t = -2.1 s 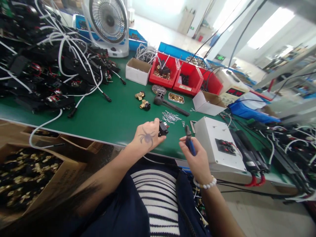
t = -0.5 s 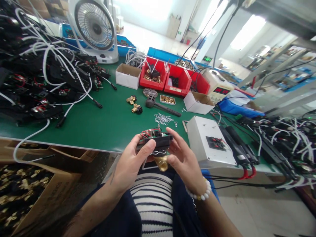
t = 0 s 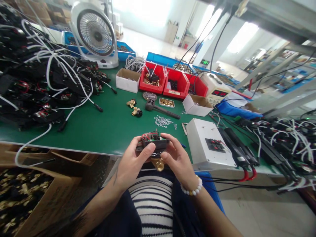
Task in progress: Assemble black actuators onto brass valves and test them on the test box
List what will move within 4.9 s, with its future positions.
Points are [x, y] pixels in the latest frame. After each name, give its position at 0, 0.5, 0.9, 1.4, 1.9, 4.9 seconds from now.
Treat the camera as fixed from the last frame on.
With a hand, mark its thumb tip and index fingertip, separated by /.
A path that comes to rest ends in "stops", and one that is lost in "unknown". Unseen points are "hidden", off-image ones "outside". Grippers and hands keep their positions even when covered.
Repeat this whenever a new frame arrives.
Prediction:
black actuator with brass valve: [154, 146] [150, 138] [151, 138] [151, 137] [154, 135] [155, 126]
blue-handled cutting pliers: [182, 145] [171, 151] [167, 145] [176, 140] [169, 146] [187, 138]
left hand: [154, 141]/[151, 137] [156, 149]/[143, 127] [151, 149]/[148, 130] [151, 149]/[148, 130] [159, 140]/[149, 127] unknown
right hand: [161, 150]/[162, 133] [178, 160]/[175, 149] [175, 147]/[169, 143] [175, 145]/[169, 140] [167, 148]/[171, 139] [204, 140]/[260, 119]

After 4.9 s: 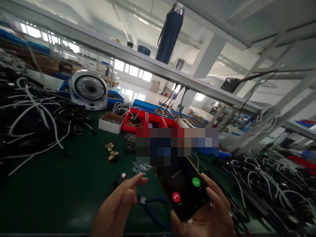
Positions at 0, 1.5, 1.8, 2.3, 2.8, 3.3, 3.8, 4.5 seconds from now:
smartphone: [179, 181] [152, 200] [153, 201] [154, 201] [153, 200] [153, 201] [151, 199] [148, 199]
right hand: [172, 205]/[208, 185] outside/[169, 190] outside/[169, 191] outside/[170, 191] outside/[166, 191] outside/[168, 191] outside/[166, 191] outside/[163, 189]

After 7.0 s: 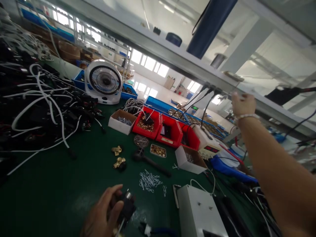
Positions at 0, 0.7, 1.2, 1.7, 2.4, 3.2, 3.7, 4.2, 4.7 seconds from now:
black actuator with brass valve: [125, 207] outside outside outside outside outside outside outside outside
left hand: [121, 195]/[122, 188] outside/[134, 214] outside/[148, 236] outside outside outside outside outside/[146, 228] outside
right hand: [230, 93]/[232, 92] [195, 202]/[193, 196] [197, 195]/[197, 202] [198, 197]/[197, 203] [198, 197]/[197, 202] [198, 195]/[197, 201] [198, 197]/[197, 202] [198, 198]/[197, 203] [199, 197]/[196, 200]

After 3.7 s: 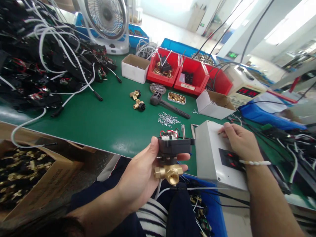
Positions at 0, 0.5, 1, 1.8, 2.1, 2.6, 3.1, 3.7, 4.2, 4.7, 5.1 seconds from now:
black actuator with brass valve: [172, 153] [176, 152] [173, 153] [183, 160] [182, 162] [182, 160] [182, 159] [174, 150] [176, 152] [154, 159] [155, 163]
left hand: [157, 138]/[179, 143] [170, 141]/[169, 129] [172, 141]/[170, 138] [194, 177]/[173, 141] [180, 154]/[175, 141] [168, 140]/[181, 142] [167, 138]/[185, 144] [170, 141]/[170, 135] [160, 140]/[179, 142] [162, 146]/[177, 149] [161, 147]/[182, 154]
right hand: [224, 121]/[220, 133] [224, 121]/[220, 132] [225, 121]/[218, 131] [223, 122]/[218, 131] [222, 121]/[219, 132] [218, 127]/[218, 132] [216, 129]/[218, 132] [216, 129]/[218, 132] [215, 130]/[218, 132] [213, 129]/[218, 132] [216, 128]/[219, 130]

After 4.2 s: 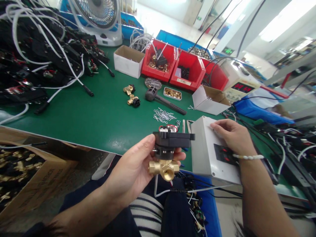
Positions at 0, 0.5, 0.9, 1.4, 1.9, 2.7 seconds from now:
black actuator with brass valve: [170, 148] [146, 156] [148, 161] [156, 157] [170, 149] [170, 152]
left hand: [154, 136]/[173, 138] [154, 143]/[171, 146] [153, 144]/[176, 151] [158, 140]/[183, 150] [166, 138]/[163, 128] [163, 135]/[167, 136]
right hand: [211, 125]/[213, 127] [209, 124]/[213, 127] [211, 123]/[214, 125] [212, 121]/[214, 126] [214, 119]/[213, 126] [215, 124]/[215, 123]

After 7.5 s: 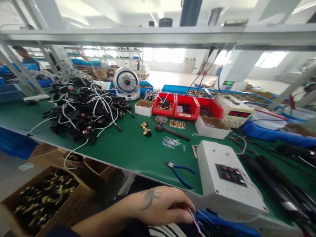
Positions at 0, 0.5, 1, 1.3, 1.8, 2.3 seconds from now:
black actuator with exposed green circuit board: [85, 134] [85, 134] [86, 135] [124, 157] [137, 182] [134, 185]
left hand: [192, 221]/[195, 212] [103, 133]/[101, 129] [98, 135]/[92, 132] [129, 167]/[123, 147] [138, 213]/[139, 166] [136, 223]/[130, 160]

